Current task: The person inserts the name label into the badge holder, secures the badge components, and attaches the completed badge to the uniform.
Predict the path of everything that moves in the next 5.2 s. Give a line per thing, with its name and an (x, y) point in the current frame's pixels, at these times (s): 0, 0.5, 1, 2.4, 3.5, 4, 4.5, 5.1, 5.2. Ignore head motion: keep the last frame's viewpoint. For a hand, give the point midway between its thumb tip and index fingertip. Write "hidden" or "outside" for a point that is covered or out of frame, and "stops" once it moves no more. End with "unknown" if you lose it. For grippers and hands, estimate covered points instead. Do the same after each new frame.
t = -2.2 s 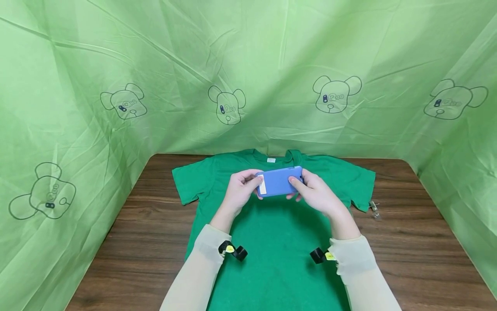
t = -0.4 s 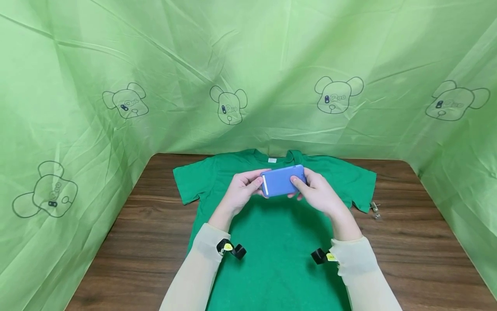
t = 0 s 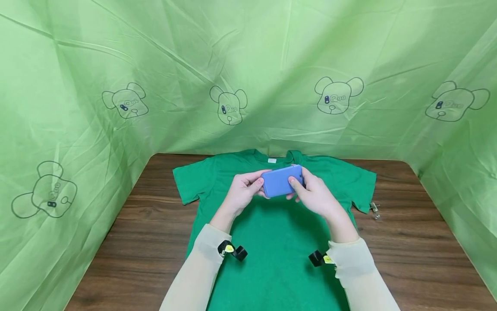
left hand: (267, 176) (266, 174) (261, 170) (267, 175) (280, 183) stops
right hand: (289, 176) (290, 176) (296, 174) (299, 176) (291, 178) (291, 179) (297, 178) (330, 182) (339, 185)

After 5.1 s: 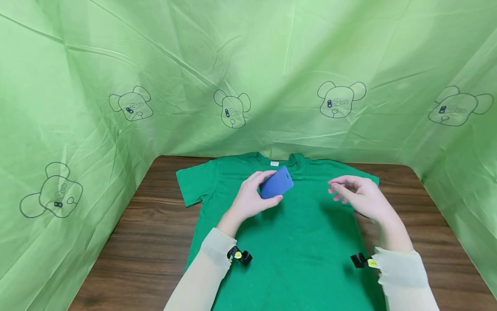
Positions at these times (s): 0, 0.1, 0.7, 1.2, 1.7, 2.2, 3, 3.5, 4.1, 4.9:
blue badge holder with name label: (276, 183) (276, 183) (278, 184) (278, 183) (279, 184) (280, 184) (282, 186) (284, 188) (286, 190) (287, 192)
small metal badge clip: (379, 214) (379, 214) (379, 214) (379, 214) (379, 214) (378, 213) (376, 199) (350, 193) (331, 194) (329, 190)
left hand: (279, 185) (279, 185) (279, 185) (280, 186) (280, 186) (281, 187) (284, 188) (285, 190) (288, 192) (290, 195)
right hand: (332, 185) (341, 188) (380, 197) (377, 202) (377, 205) (376, 212) (374, 198) (350, 191) (330, 193) (327, 193)

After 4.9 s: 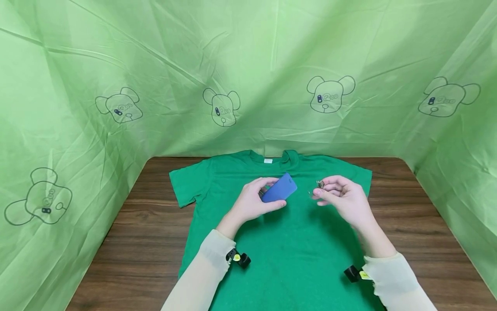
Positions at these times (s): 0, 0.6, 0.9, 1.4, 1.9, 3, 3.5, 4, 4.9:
blue badge holder with name label: (280, 189) (285, 194) (286, 196) (286, 198) (286, 198) (289, 200) stops
left hand: (282, 192) (287, 197) (289, 199) (289, 201) (289, 201) (292, 203) (291, 200) (289, 199) (292, 202)
right hand: (318, 189) (310, 191) (309, 191) (309, 191) (311, 187) (305, 191) (309, 190) (308, 195) (308, 194)

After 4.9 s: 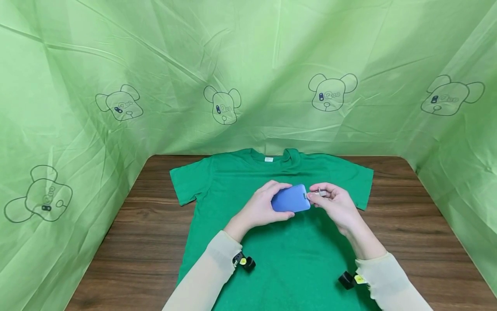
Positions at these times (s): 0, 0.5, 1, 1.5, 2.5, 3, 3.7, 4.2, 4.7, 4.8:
blue badge holder with name label: (290, 199) (291, 198) (290, 197) (290, 197) (291, 201) (293, 201) (297, 211) stops
small metal badge clip: (319, 193) (318, 192) (318, 188) (318, 189) (317, 189) (317, 190) (309, 195) (304, 196) stops

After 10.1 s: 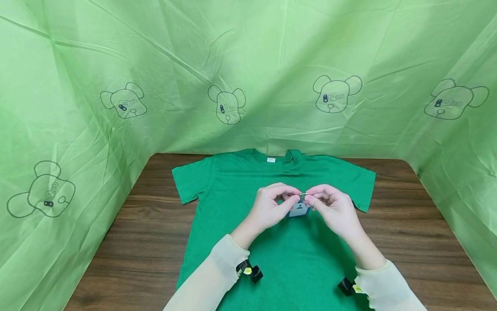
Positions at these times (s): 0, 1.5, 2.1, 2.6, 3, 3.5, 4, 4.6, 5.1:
blue badge holder with name label: (299, 209) (300, 209) (300, 211) (301, 213) (304, 221) (303, 216) (302, 216) (282, 209) (266, 214)
small metal badge clip: (302, 197) (303, 195) (302, 195) (302, 195) (302, 195) (301, 194) (300, 190) (280, 184) (269, 178)
left hand: (300, 198) (300, 194) (305, 199) (304, 199) (305, 201) (304, 199) (303, 193) (284, 183) (274, 177)

